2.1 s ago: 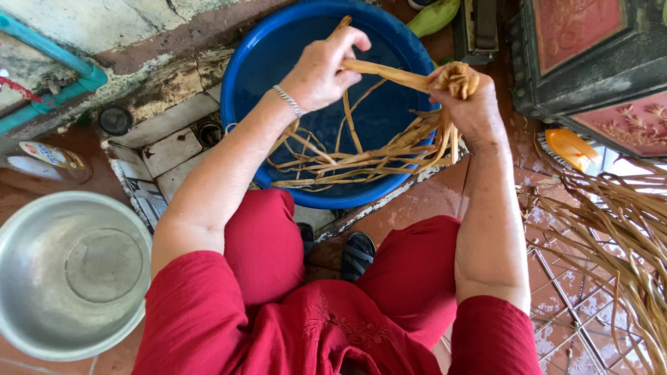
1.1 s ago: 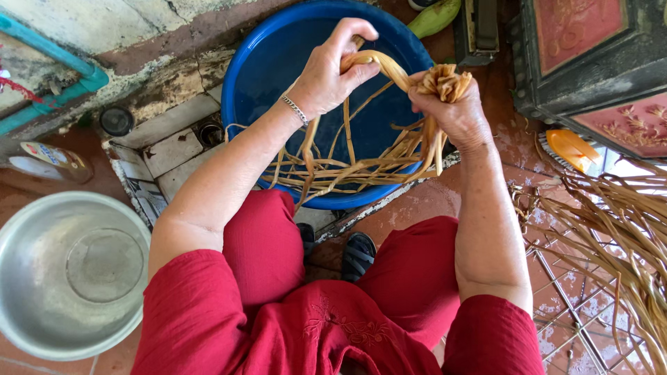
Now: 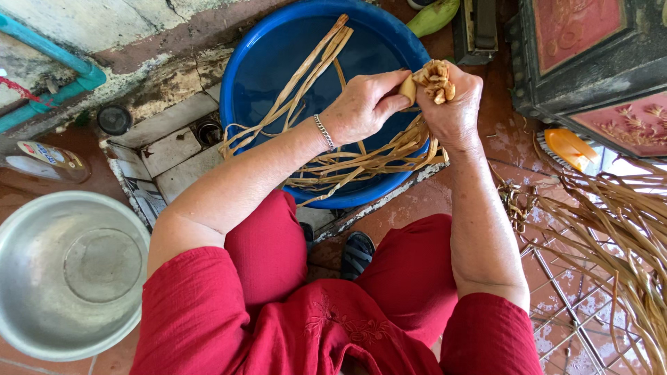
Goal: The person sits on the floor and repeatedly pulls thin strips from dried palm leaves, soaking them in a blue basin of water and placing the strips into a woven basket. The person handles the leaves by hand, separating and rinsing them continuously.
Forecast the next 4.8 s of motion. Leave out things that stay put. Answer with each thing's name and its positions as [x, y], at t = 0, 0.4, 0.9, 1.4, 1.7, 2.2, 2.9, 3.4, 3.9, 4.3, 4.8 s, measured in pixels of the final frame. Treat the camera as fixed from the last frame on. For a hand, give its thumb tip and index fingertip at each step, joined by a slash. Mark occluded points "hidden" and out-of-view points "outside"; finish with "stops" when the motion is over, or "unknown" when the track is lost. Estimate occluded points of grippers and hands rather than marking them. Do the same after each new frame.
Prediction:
bundle of dried palm strips: [419, 130] [414, 134] [455, 131] [417, 141] [424, 138] [420, 137] [418, 135] [410, 139] [416, 138] [419, 132] [420, 139]
knotted palm strip: [406, 91] [398, 86] [398, 70] [380, 83] [374, 69] [385, 72] [397, 86] [400, 87] [395, 79] [379, 78] [296, 57]
left hand: [410, 101]/[415, 77] [404, 88]/[394, 84] [362, 80]/[363, 79] [372, 84]/[374, 73] [367, 68]/[370, 54] [381, 78]/[375, 80] [391, 95]/[389, 76] [402, 95]/[403, 79] [387, 85]/[386, 74] [376, 81]/[381, 68] [368, 64]/[367, 57]
right hand: [417, 78]/[423, 78] [407, 88]/[413, 85] [472, 68]/[478, 66] [404, 94]/[404, 76] [406, 99]/[405, 87] [409, 87]/[408, 79] [408, 86]/[410, 81] [408, 86]/[411, 81] [414, 81]/[417, 80] [411, 84]/[411, 69] [403, 94]/[406, 92]

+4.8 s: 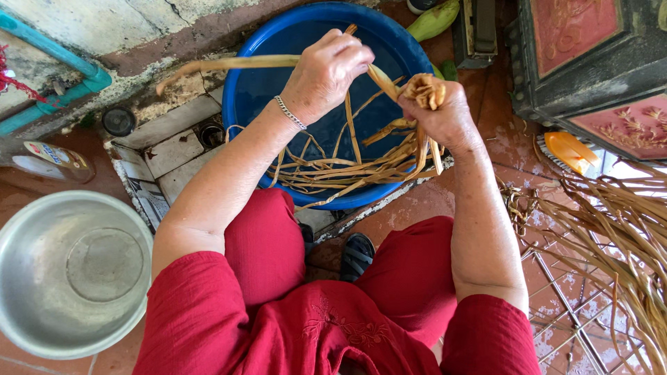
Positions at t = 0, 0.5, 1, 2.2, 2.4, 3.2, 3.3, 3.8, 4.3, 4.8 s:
bundle of dried palm strips: [419, 142] [419, 141] [420, 138] [430, 135] [440, 140] [420, 144] [418, 141] [413, 148] [412, 114] [410, 113]
knotted palm strip: [297, 61] [380, 72] [397, 93] [372, 64] [275, 121] [225, 128] stops
pair of tan palm strips: [352, 133] [352, 133] [352, 133] [352, 133] [352, 133] [352, 133] [272, 9] [328, 51] [386, 87] [404, 76]
left hand: [367, 68]/[366, 61] [380, 85]/[374, 75] [389, 106]/[383, 101] [373, 67]/[376, 61] [305, 119]/[302, 115] [336, 112]/[332, 114] [334, 99]/[322, 98] [365, 94]/[368, 93] [391, 65]/[404, 85] [399, 48]/[401, 44]
right hand: [402, 98]/[405, 95] [404, 92]/[407, 82] [408, 91]/[412, 85] [462, 64]/[462, 62] [454, 73]/[451, 78] [407, 94]/[410, 97] [403, 95]/[405, 98] [405, 88]/[405, 86] [423, 60]/[424, 44] [436, 43]/[447, 30]

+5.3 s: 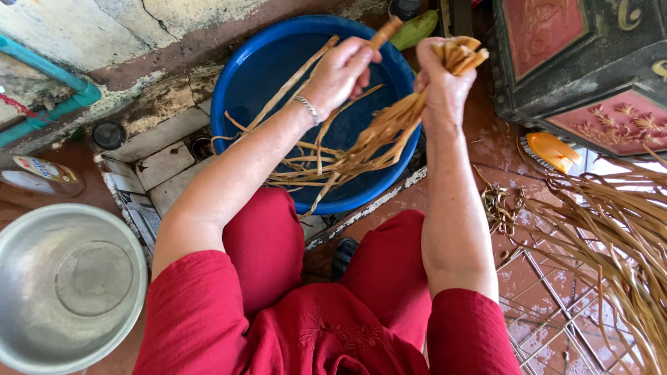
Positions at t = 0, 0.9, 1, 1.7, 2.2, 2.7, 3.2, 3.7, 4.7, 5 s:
bundle of dried palm strips: [394, 120] [430, 132] [432, 136] [392, 137] [382, 133] [387, 125] [384, 123] [393, 135] [437, 147] [428, 155]
flat tan palm strip: hidden [312, 71] [312, 71] [312, 71] [300, 83] [370, 103] hidden hidden hidden hidden
pair of tan palm strips: [339, 99] [397, 124] [392, 128] hidden hidden hidden hidden hidden hidden hidden
left hand: [369, 52]/[376, 61] [383, 131]/[375, 145] [373, 136]/[366, 150] [296, 125]/[299, 121] [305, 93]/[306, 90] [356, 123]/[356, 107] [398, 64]/[403, 59] [407, 93]/[403, 92] [362, 172]/[352, 176] [341, 187]/[329, 190]
right hand: [424, 44]/[432, 44] [514, 79]/[516, 82] [519, 89]/[520, 92] [447, 72]/[453, 76] [407, 81]/[413, 80] [417, 62]/[421, 62] [407, 57]/[411, 53] [434, 58]/[433, 61] [541, 137]/[532, 131] [535, 152]/[530, 147]

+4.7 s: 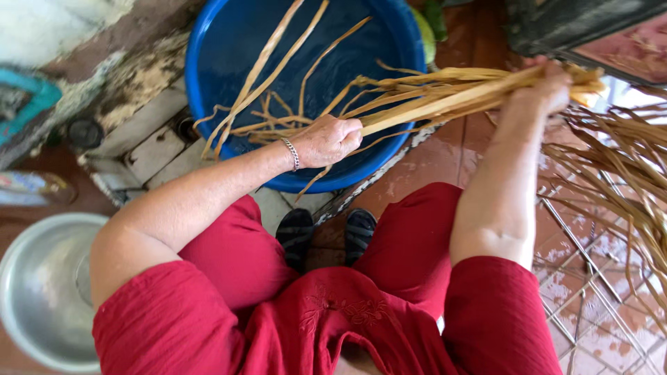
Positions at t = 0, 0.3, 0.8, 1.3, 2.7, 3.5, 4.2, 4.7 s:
bundle of dried palm strips: [443, 96] [433, 106] [433, 112] [435, 96] [379, 79] [428, 97] [381, 81] [381, 101]
long palm strip with reddish tip: [256, 69] [256, 69] [256, 69] [256, 69] [256, 69] [256, 69] [258, 55] [277, 45]
thin pale palm strip: [277, 71] [277, 71] [277, 71] [288, 52] hidden hidden hidden hidden
left hand: [361, 137]/[351, 142] [341, 156]/[328, 160] [302, 149]/[297, 157] [292, 80]/[289, 61] [376, 44]/[376, 68] [320, 124]/[316, 137] [278, 78]/[265, 66] [296, 44]/[295, 43]
right hand: [561, 67]/[551, 62] [555, 86]/[549, 80] [591, 86]/[583, 86] [523, 27]/[537, 28] outside [565, 60]/[560, 60] [409, 21]/[428, 3] [385, 31]/[388, 29]

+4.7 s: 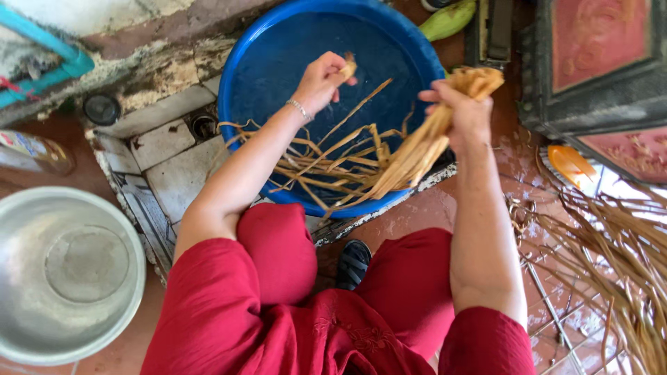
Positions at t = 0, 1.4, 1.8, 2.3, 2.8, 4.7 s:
bundle of dried palm strips: [419, 148] [424, 131] [450, 128] [472, 139] [479, 154] [399, 93]
left hand: [346, 74]/[345, 73] [454, 73]/[450, 83] [425, 123]/[414, 140] [393, 146]/[384, 159] [385, 166]/[373, 181] [283, 94]/[280, 51]
right hand: [440, 85]/[442, 83] [471, 58]/[468, 56] [543, 67]/[538, 70] [588, 112]/[580, 111] [596, 143]/[592, 142] [546, 90]/[528, 97]

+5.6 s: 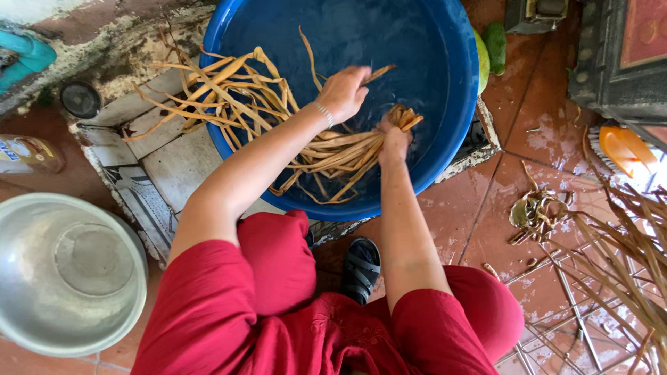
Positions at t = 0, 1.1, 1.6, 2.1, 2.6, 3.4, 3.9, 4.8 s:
bundle of dried palm strips: [328, 151] [458, 77] [502, 100] [498, 93] [495, 87] [434, 135] [492, 111] [540, 107]
left hand: [368, 89]/[367, 76] [443, 42]/[434, 56] [371, 93]/[364, 100] [316, 78]/[317, 78] [355, 174]/[366, 176] [445, 71]/[443, 89] [432, 111]/[421, 127] [377, 129]/[384, 36]
right hand: [383, 116]/[389, 115] outside outside unknown

